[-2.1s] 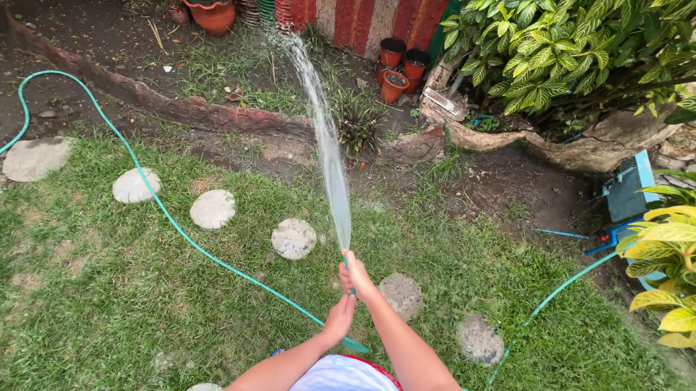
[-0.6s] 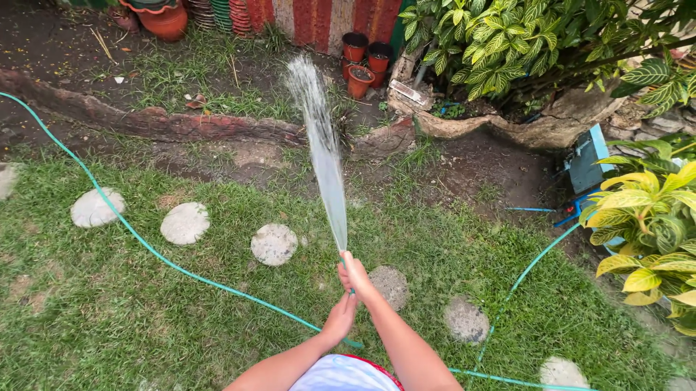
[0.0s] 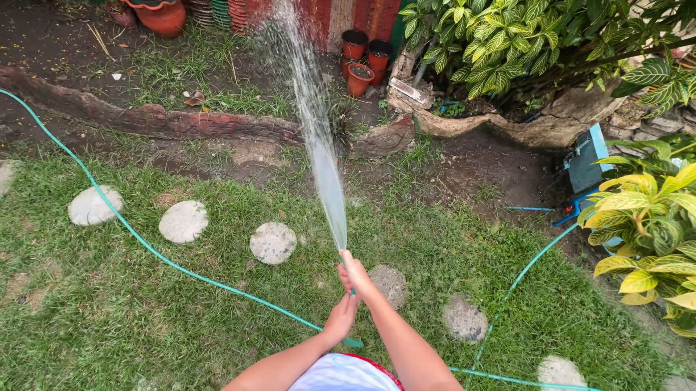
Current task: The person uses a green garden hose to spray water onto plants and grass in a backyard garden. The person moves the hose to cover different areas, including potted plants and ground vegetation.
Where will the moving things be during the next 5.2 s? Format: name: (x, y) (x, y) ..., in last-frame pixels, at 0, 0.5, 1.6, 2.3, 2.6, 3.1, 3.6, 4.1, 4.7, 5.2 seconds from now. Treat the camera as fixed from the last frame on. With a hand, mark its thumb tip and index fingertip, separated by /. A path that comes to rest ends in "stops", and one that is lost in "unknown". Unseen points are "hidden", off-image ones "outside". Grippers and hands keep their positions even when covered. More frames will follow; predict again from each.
green garden hose: (352, 290) (356, 296) (360, 301) (344, 289) (341, 290) (335, 294) (314, 287) (297, 285) (321, 272) (327, 268)
left hand: (353, 296)/(359, 301) (356, 302)/(360, 315) (359, 306)/(364, 319) (347, 293)/(347, 286) (345, 293)/(349, 288) (337, 299)/(344, 307) (315, 290)/(323, 297) (301, 287)/(311, 293) (326, 280)/(334, 284) (328, 273)/(337, 278)
right hand: (343, 250)/(345, 271) (350, 250)/(351, 275) (357, 255)/(354, 279) (334, 246)/(336, 268) (326, 249)/(331, 271) (316, 255)/(321, 276) (290, 250)/(302, 269) (271, 252)/(283, 270) (302, 239)/(312, 258) (307, 234)/(316, 252)

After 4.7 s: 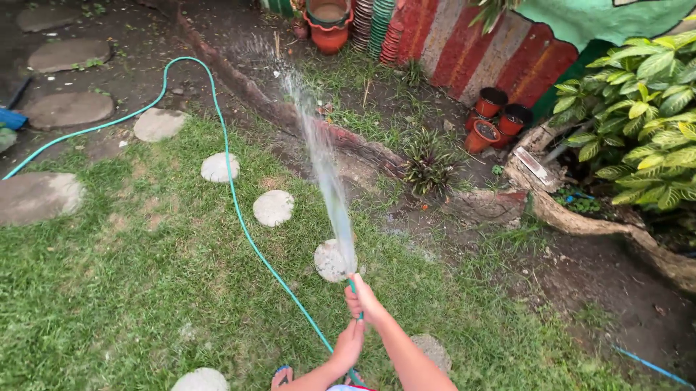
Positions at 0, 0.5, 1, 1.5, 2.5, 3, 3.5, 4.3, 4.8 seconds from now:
green garden hose: (359, 313) (366, 312) (363, 306) (361, 305) (360, 307) (360, 306) (359, 307) (358, 304) (354, 284)
left hand: (360, 323)/(366, 331) (364, 318)/(372, 327) (361, 312)/(368, 322) (360, 310)/(365, 321) (360, 313)/(365, 326) (360, 311)/(367, 320) (359, 312)/(367, 320) (358, 309)/(366, 317) (355, 289)/(364, 296)
right hand: (354, 273)/(356, 296) (361, 270)/(362, 292) (360, 262)/(362, 285) (363, 260)/(361, 282) (355, 264)/(358, 286) (349, 263)/(353, 285) (349, 265)/(353, 287) (347, 262)/(351, 284) (344, 241)/(345, 262)

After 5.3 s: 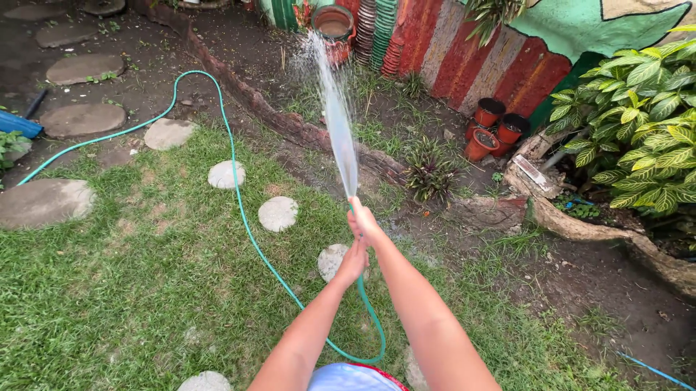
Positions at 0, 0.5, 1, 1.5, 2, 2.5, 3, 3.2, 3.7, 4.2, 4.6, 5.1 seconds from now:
green garden hose: (360, 237) (350, 267) (349, 273) (354, 279) (358, 282) (358, 283) (367, 289) (371, 290) stops
left hand: (363, 240)/(369, 246) (352, 270)/(351, 265) (354, 276)/(356, 273) (357, 281)/(358, 281) (361, 286)/(362, 285) (361, 287)/(364, 286) (369, 292)/(371, 294) (372, 294)/(375, 295) (373, 294)/(375, 299) (370, 294)/(370, 294) (370, 295)/(371, 298) (371, 296)/(375, 303)
right hand: (348, 196)/(354, 219) (344, 230)/(344, 250) (344, 235)/(344, 254) (350, 240)/(351, 259) (354, 242)/(355, 262) (354, 242)/(354, 263) (367, 247)/(365, 267) (372, 249)/(372, 270) (374, 251)/(372, 271) (373, 251)/(368, 271) (371, 252)/(366, 272) (367, 252)/(365, 274)

